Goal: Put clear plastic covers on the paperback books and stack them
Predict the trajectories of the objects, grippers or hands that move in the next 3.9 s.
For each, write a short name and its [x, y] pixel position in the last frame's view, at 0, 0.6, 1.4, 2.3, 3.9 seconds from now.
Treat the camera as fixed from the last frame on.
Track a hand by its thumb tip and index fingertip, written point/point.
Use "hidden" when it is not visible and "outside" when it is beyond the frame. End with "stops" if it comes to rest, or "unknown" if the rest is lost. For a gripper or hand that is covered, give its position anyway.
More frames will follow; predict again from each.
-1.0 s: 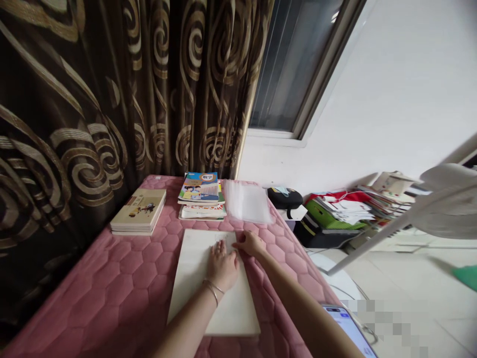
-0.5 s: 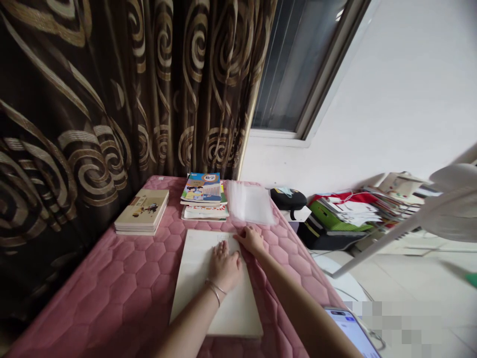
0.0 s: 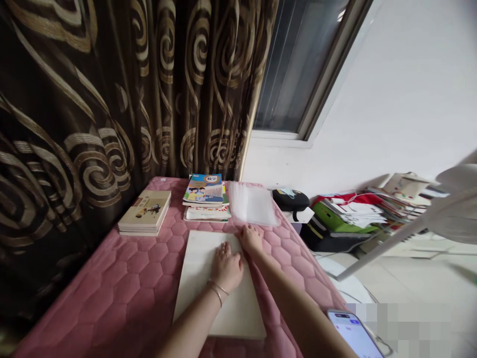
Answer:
cream paperback book: [219, 282] [217, 283] [217, 282] [215, 276] [226, 271]
clear plastic book cover: [216, 250] [216, 251] [216, 253] [203, 249] hidden
left hand: [239, 260]/[238, 257] [209, 245]/[213, 235] [208, 240]/[210, 233] [189, 233]/[186, 234] [253, 236]/[251, 238]
right hand: [239, 234]/[241, 232] [211, 241]/[209, 231] [255, 308]/[252, 298] [259, 272]/[256, 280] [178, 313]/[175, 323]

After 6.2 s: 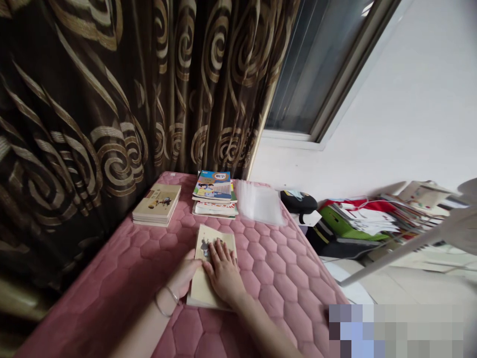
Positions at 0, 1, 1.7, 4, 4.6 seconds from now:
cream paperback book: [213, 268] [216, 272] [216, 273] [234, 266] [230, 270]
left hand: [208, 262]/[210, 251] [185, 276]/[194, 266] [183, 278]/[190, 275] [201, 287]/[228, 277] [206, 284]/[221, 281]
right hand: [204, 262]/[210, 243] [197, 246]/[197, 231] [198, 242]/[198, 230] [234, 284]/[232, 282] [253, 303]/[250, 300]

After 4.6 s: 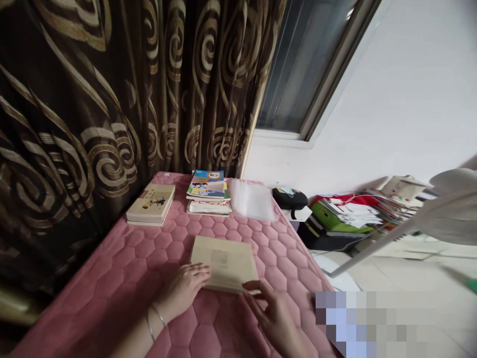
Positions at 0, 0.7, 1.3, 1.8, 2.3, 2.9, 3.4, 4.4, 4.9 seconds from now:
clear plastic book cover: [224, 265] [224, 253] [223, 218] [218, 222] [222, 229] stops
left hand: [200, 280]/[215, 276] [192, 263]/[188, 247] [194, 260]/[197, 253] [201, 241]/[202, 240] [212, 279]/[217, 259] [205, 289]/[215, 262] [209, 270]/[213, 260] [207, 216]/[203, 219] [203, 227]/[202, 222]
right hand: [244, 294]/[242, 292] [261, 251]/[254, 251] [243, 203]/[240, 205] [238, 204]/[234, 205] [238, 265]/[232, 258] [246, 288]/[237, 276] [249, 268]/[244, 269] [213, 251]/[206, 236] [213, 255]/[205, 238]

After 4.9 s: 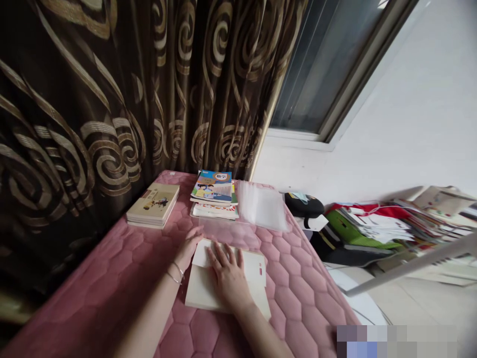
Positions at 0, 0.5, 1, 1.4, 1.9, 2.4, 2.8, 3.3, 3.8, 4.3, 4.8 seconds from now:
clear plastic book cover: [230, 236] [226, 231] [227, 230] [226, 229] stops
right hand: [215, 267]/[207, 247] [224, 257]/[216, 245] [246, 244]/[255, 234] [246, 242]/[255, 232] [248, 241]/[256, 232] [246, 242]/[255, 232] [250, 241]/[253, 234] [251, 241]/[253, 242] [247, 247]/[248, 247] stops

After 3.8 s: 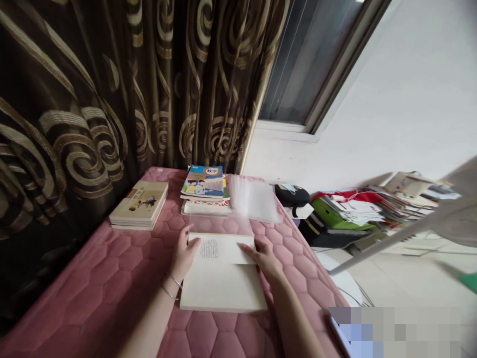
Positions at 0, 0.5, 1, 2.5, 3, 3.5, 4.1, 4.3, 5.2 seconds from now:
left hand: [200, 238]/[193, 226] [198, 240]/[194, 229] [198, 237]/[194, 230] [199, 238]/[199, 238] [199, 238]/[198, 240] [197, 239]/[198, 242] [196, 237]/[195, 244] [196, 238]/[197, 243] [196, 237]/[194, 247]
right hand: [242, 244]/[242, 243] [242, 240]/[241, 243] [243, 240]/[241, 243] [246, 239]/[247, 249] [246, 238]/[244, 246] [244, 239]/[248, 252] stops

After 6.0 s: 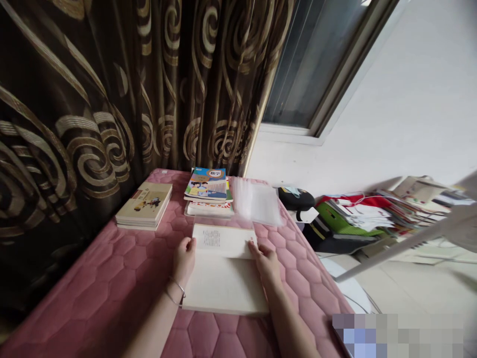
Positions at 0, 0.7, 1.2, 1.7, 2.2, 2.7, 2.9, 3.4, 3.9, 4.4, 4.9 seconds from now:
left hand: [196, 239]/[193, 250] [195, 239]/[192, 250] [195, 238]/[194, 248] [196, 238]/[194, 250] [196, 238]/[193, 249] [197, 238]/[193, 249] [196, 239]/[191, 250] [199, 237]/[198, 246] [200, 237]/[197, 244] [202, 238]/[203, 239] [201, 237]/[199, 245]

